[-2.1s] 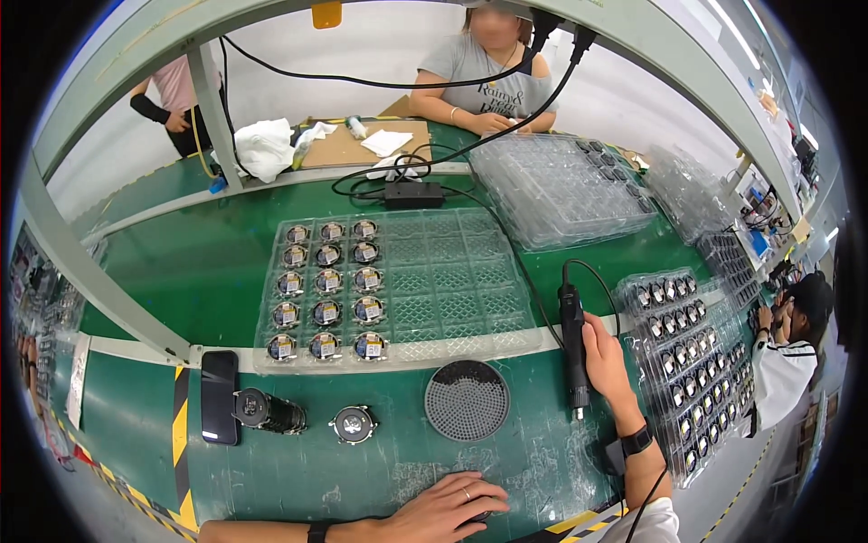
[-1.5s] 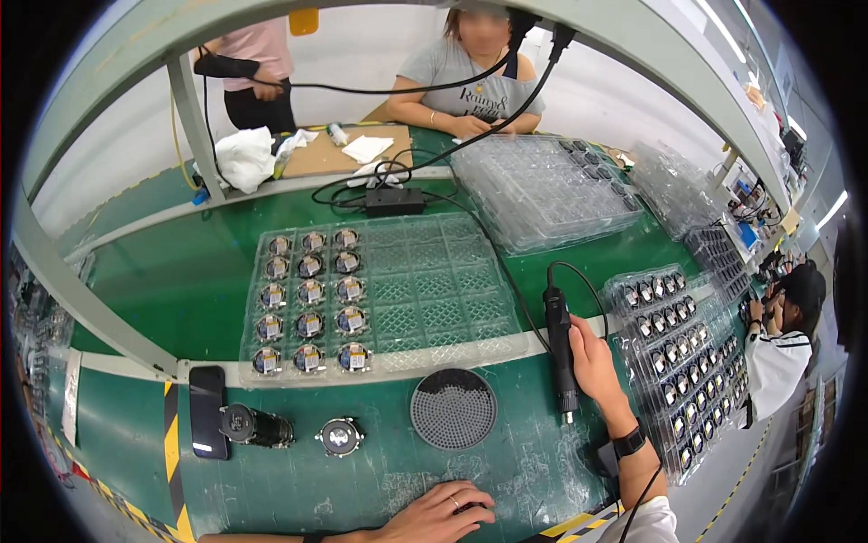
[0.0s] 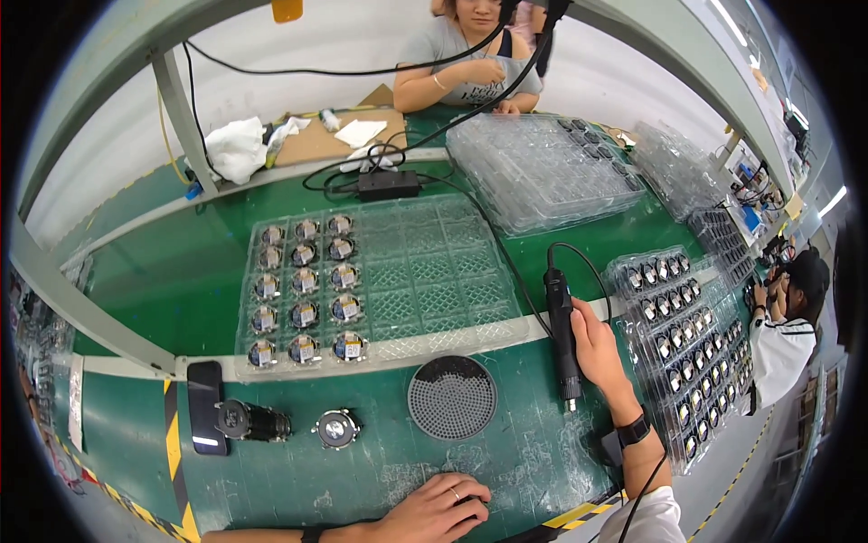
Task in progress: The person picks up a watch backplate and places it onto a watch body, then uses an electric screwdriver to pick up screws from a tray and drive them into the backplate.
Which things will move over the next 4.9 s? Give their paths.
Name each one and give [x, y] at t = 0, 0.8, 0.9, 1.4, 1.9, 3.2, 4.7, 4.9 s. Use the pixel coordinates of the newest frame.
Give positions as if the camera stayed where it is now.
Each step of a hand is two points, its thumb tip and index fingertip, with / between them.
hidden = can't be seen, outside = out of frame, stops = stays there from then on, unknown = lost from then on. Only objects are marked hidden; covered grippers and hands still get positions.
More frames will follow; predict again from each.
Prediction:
black electric screwdriver: [562, 333] [567, 328] [567, 329] [573, 324] [575, 323] [571, 325] [554, 341] [509, 359]
left hand: [478, 520]/[481, 512] [481, 521]/[484, 513] [480, 522]/[484, 513] [489, 513]/[486, 508] [490, 515]/[486, 509] [488, 519]/[485, 512] [464, 483]/[461, 452] [469, 481]/[465, 451]
right hand: [576, 312]/[571, 299] [581, 306]/[574, 293] [580, 307]/[575, 294] [586, 300]/[578, 287] [586, 299]/[580, 287] [584, 302]/[577, 291] [581, 305]/[567, 258] [518, 337]/[515, 316]

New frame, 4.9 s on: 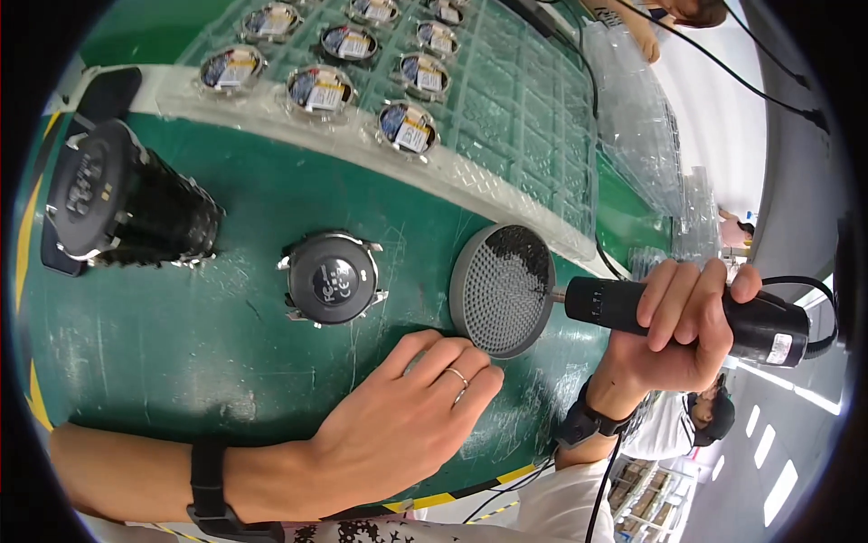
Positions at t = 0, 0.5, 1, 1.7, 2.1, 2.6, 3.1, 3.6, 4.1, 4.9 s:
black electric screwdriver: [685, 314] [669, 309] [676, 298] [729, 402] [632, 439] [617, 466] [614, 460] [596, 456] [596, 456] [675, 426]
left hand: [458, 417]/[483, 378] [458, 417]/[484, 379] [455, 415]/[485, 377] [460, 420]/[496, 350] [455, 424]/[496, 365] [452, 434]/[493, 375] [455, 432]/[495, 376] [459, 432]/[497, 378] [475, 422]/[505, 372] [458, 436]/[500, 377]
right hand: [716, 300]/[743, 285] [696, 295]/[730, 261] [706, 289]/[723, 242] [773, 406]/[794, 384] [666, 455]/[686, 435] [648, 500]/[681, 477] [642, 496]/[680, 472] [625, 507]/[670, 476] [605, 510]/[648, 486] [711, 429]/[720, 425]

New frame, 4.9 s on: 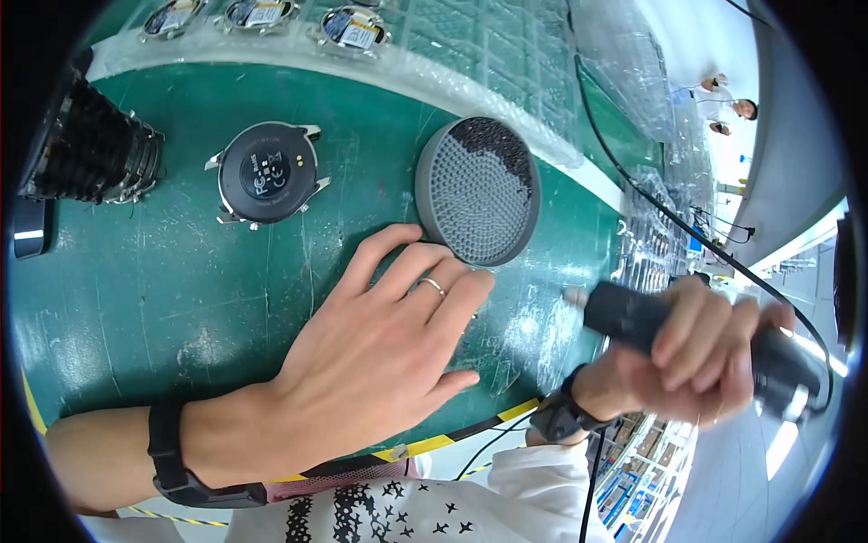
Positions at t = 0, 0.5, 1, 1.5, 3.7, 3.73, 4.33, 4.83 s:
black electric screwdriver: [698, 346] [673, 273] [663, 277] [672, 282] [664, 348] [671, 338] [659, 280] [656, 276]
left hand: [445, 369]/[485, 293] [433, 363]/[489, 286] [434, 362]/[493, 283] [428, 364]/[488, 285] [434, 374]/[478, 294] [435, 374]/[480, 293] [421, 362]/[485, 295] [422, 366]/[484, 309]
right hand: [741, 351]/[751, 347] [692, 249]/[722, 222] [694, 257]/[723, 229] [709, 259]/[729, 241] [693, 404]/[717, 378] [706, 378]/[726, 356] [695, 272]/[722, 238] [700, 272]/[714, 243]

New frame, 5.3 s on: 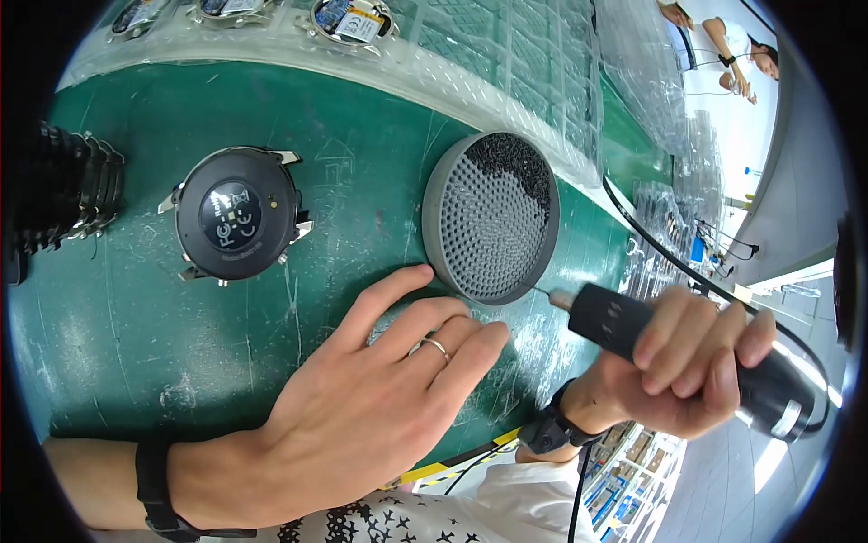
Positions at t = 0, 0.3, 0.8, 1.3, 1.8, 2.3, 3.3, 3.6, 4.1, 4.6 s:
black electric screwdriver: [689, 356] [661, 437] [635, 434] [622, 425] [612, 419] [693, 370] [681, 337] [684, 338] [686, 341] [635, 434]
left hand: [427, 394]/[491, 333] [430, 395]/[490, 323] [439, 399]/[488, 335] [471, 378]/[501, 320] [454, 386]/[501, 318] [437, 398]/[501, 319] [419, 399]/[502, 316] [425, 397]/[494, 320] [430, 399]/[497, 329] [432, 393]/[488, 331]
right hand: [734, 362]/[745, 357] [702, 476]/[720, 453] [670, 499]/[703, 466] [631, 494]/[664, 476] [633, 488]/[677, 452] [751, 395]/[770, 378] [726, 335]/[747, 314] [730, 337]/[747, 316] [735, 343]/[748, 335] [686, 501]/[726, 467]

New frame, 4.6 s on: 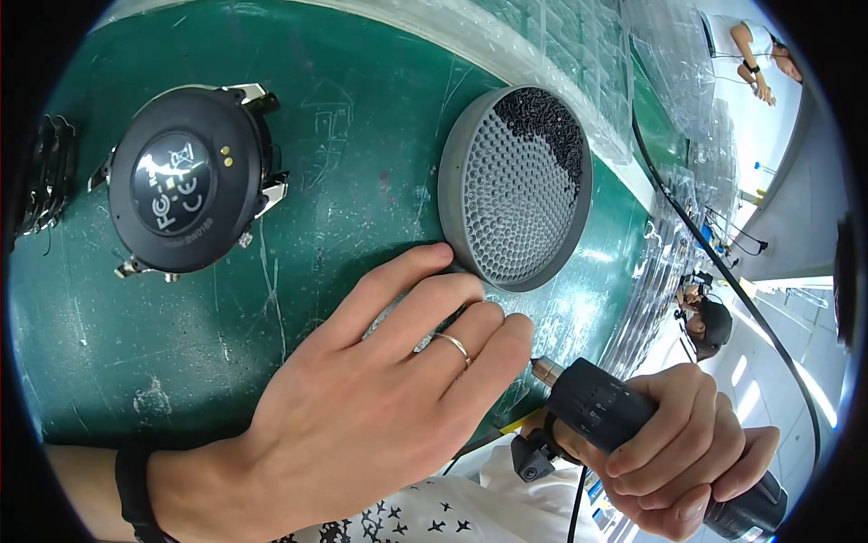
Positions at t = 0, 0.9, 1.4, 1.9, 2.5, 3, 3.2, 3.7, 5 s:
black electric screwdriver: [665, 451] [657, 440] [668, 417] [667, 423] [701, 361] [733, 355] [733, 358] [735, 348] [729, 343]
round black smartwatch body: hidden hidden hidden hidden [465, 352] hidden hidden hidden [265, 279]
left hand: [444, 389]/[512, 324] [457, 383]/[522, 319] [461, 386]/[526, 323] [444, 392]/[511, 330] [428, 386]/[486, 359] [413, 392]/[498, 351] [341, 303]/[494, 167] [229, 252]/[302, 117] [290, 224]/[376, 76]
right hand: [705, 524]/[747, 493] [691, 491]/[713, 502] [715, 474]/[719, 486] [691, 531]/[731, 464] [745, 388]/[755, 352] [748, 363]/[764, 334] [742, 362]/[756, 335] [719, 349]/[728, 313] [708, 338]/[716, 301]

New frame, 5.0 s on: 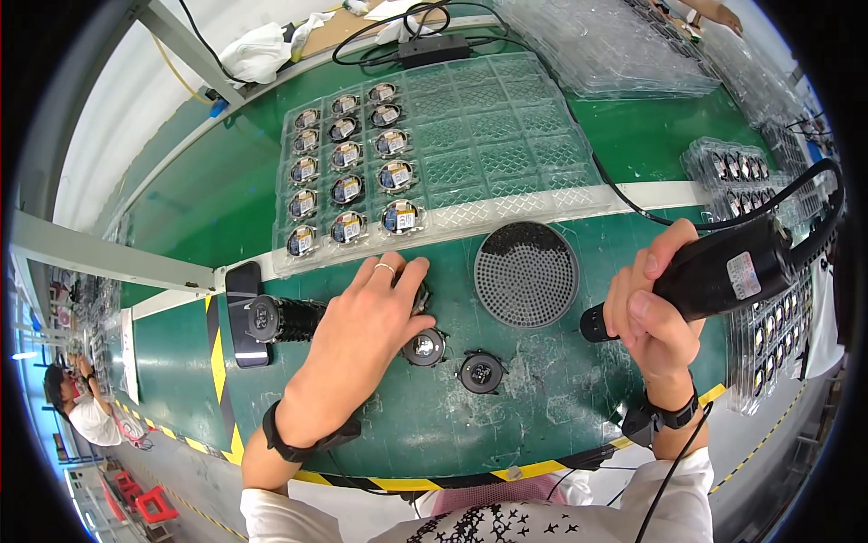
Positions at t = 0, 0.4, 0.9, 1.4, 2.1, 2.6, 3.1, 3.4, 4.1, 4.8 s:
black electric screwdriver: [692, 282] [695, 289] [695, 291] [695, 290] [687, 296] [693, 308] [633, 288] [618, 285] [688, 319] [635, 339]
round smartwatch body with silver lugs: [481, 372] [481, 372] [481, 372] [481, 372] [471, 402] hidden hidden hidden hidden hidden
round black smartwatch body: [411, 297] [429, 294] [467, 338] [524, 382] [523, 388] [564, 374] [562, 366] [560, 361] [563, 348] [563, 351]
left hand: [424, 328]/[428, 271] [435, 323]/[436, 266] [470, 359]/[482, 312] [504, 410]/[531, 380] [482, 443]/[503, 413] [521, 421]/[556, 389] [530, 414]/[562, 385] [531, 412]/[549, 385] [539, 429]/[568, 373] [532, 429]/[566, 376]
right hand: [637, 296]/[655, 262] [627, 305]/[650, 268] [623, 310]/[647, 272] [627, 309]/[652, 271] [628, 313]/[650, 273] [674, 307]/[700, 266] [635, 277]/[660, 231] [630, 272]/[637, 232] [718, 299]/[738, 284] [642, 352]/[680, 317]

